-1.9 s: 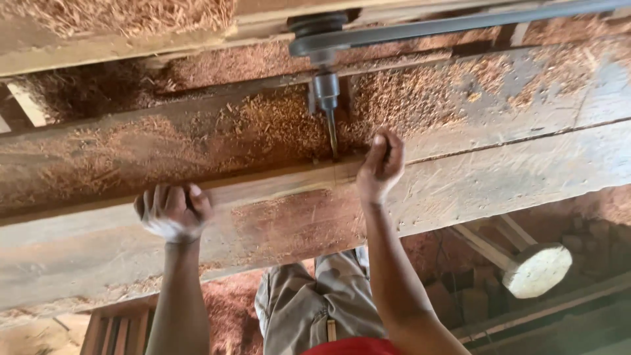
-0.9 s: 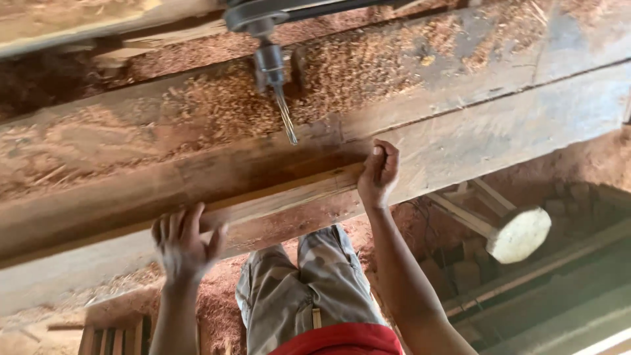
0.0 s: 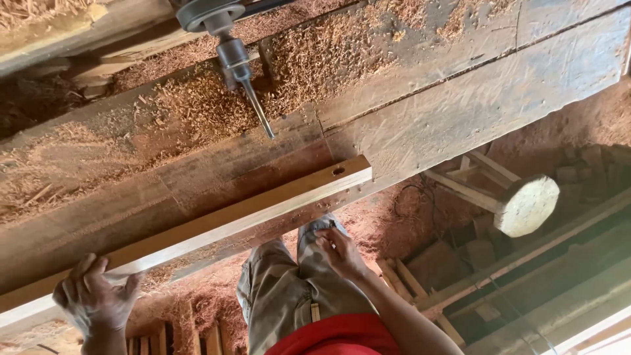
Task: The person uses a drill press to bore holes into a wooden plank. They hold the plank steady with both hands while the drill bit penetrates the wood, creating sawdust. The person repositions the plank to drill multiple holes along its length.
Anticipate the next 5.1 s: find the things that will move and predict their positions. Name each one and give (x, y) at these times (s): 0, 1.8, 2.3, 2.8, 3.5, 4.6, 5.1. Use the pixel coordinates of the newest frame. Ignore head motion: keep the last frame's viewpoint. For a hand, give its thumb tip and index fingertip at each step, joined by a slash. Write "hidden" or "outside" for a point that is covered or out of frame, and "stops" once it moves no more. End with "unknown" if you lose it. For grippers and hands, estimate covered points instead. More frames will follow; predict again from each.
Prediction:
long wooden plank: (177, 247) (230, 255) (179, 230) (158, 212) (137, 212) (122, 194) (102, 197)
right hand: (321, 240)/(317, 234) (411, 203)/(407, 178) (369, 161)/(374, 143) (362, 147)/(367, 131) (318, 126)/(316, 120) (325, 92)/(319, 85) (324, 92)/(316, 82)

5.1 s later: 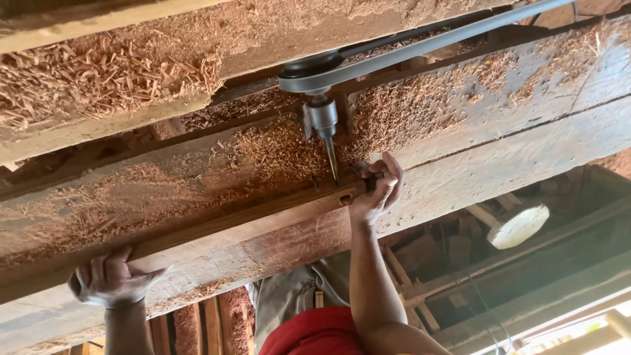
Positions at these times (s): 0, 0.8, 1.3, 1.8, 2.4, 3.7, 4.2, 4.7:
long wooden plank: (173, 247) (162, 244) (159, 238) (164, 242) (177, 233) (184, 241) stops
left hand: (163, 263)/(127, 259) (159, 263)/(122, 254) (158, 257)/(121, 248) (159, 252)/(123, 248) (158, 238)/(118, 229) (151, 260)/(114, 255) (159, 263)/(119, 257) (156, 264)/(115, 257)
right hand: (399, 178)/(385, 154) (392, 182)/(386, 149) (385, 168)/(385, 147) (401, 175)/(380, 144) (388, 166)/(376, 143) (387, 167)/(377, 157) (389, 167)/(382, 150) (391, 170)/(382, 153)

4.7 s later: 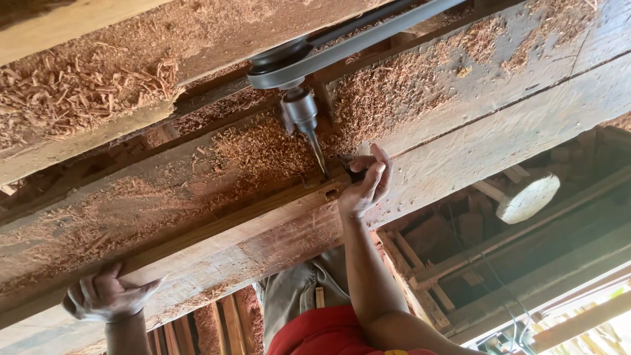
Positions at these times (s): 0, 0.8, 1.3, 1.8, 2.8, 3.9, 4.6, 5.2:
long wooden plank: (175, 255) (173, 254) (172, 251) (170, 249) (167, 245) (182, 242) (190, 239) (182, 224)
left hand: (156, 275)/(116, 271) (160, 272)/(121, 269) (161, 274)/(122, 267) (158, 276)/(119, 269) (171, 267)/(131, 260) (156, 258)/(116, 254) (156, 258)/(117, 248) (149, 251)/(114, 247)
right hand: (382, 163)/(373, 146) (383, 164)/(375, 146) (384, 162)/(378, 144) (382, 160)/(373, 141) (387, 164)/(381, 132) (377, 152)/(376, 136) (373, 156)/(378, 146) (371, 134)/(372, 126)

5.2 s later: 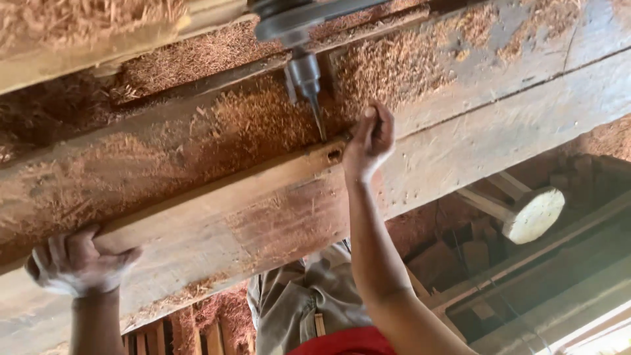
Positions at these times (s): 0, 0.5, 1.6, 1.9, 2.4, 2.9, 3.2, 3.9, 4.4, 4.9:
long wooden plank: (173, 209) (169, 211) (173, 209) (170, 213) (224, 235) (302, 224) (346, 203) (448, 136) (468, 119) (465, 109)
left hand: (132, 251)/(93, 248) (135, 236)/(88, 228) (98, 245)/(45, 237) (133, 246)/(80, 244) (191, 264)/(147, 254) (387, 237)/(383, 218) (224, 286)/(221, 288) (292, 214)/(295, 199) (308, 196)/(308, 178) (305, 183)/(301, 167)
right hand: (370, 112)/(371, 105) (372, 114)/(369, 110) (372, 126)/(372, 110) (363, 123)/(363, 109) (402, 167)/(403, 156) (393, 210)/(389, 191) (331, 224)/(338, 186) (402, 174)/(420, 137) (421, 154)/(432, 122) (420, 145)/(431, 117)

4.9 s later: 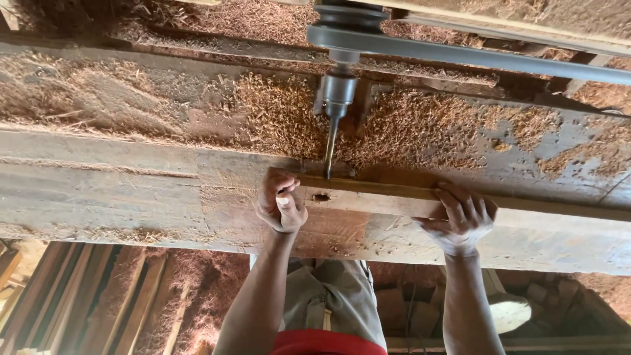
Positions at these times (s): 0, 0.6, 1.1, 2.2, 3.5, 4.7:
long wooden plank: (471, 210) (477, 208) (476, 208) (485, 207) (493, 218) (473, 208)
left hand: (286, 200)/(292, 180) (287, 192)/(295, 176) (291, 188)/(296, 175) (285, 187)/(291, 169) (290, 173)/(291, 159) (290, 194)/(285, 175)
right hand: (415, 215)/(439, 193) (415, 210)/(440, 189) (416, 211)/(437, 185) (421, 213)/(443, 184) (422, 209)/(449, 180) (421, 210)/(448, 189)

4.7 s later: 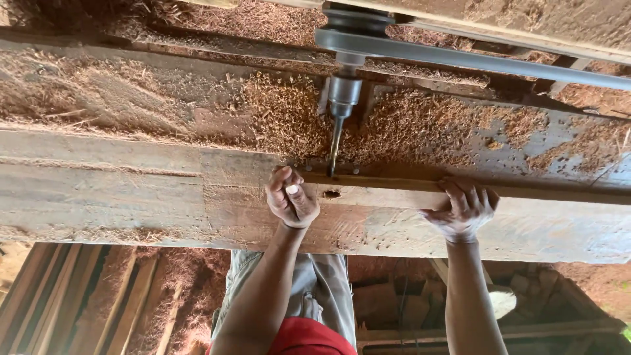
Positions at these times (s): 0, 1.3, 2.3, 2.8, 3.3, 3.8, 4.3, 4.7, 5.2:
left hand: (293, 187)/(288, 168) (293, 180)/(288, 163) (293, 177)/(290, 159) (296, 176)/(291, 158) (295, 177)/(293, 159) (295, 173)/(291, 154) (285, 182)/(277, 169) (287, 178)/(280, 162) (290, 170)/(284, 156)

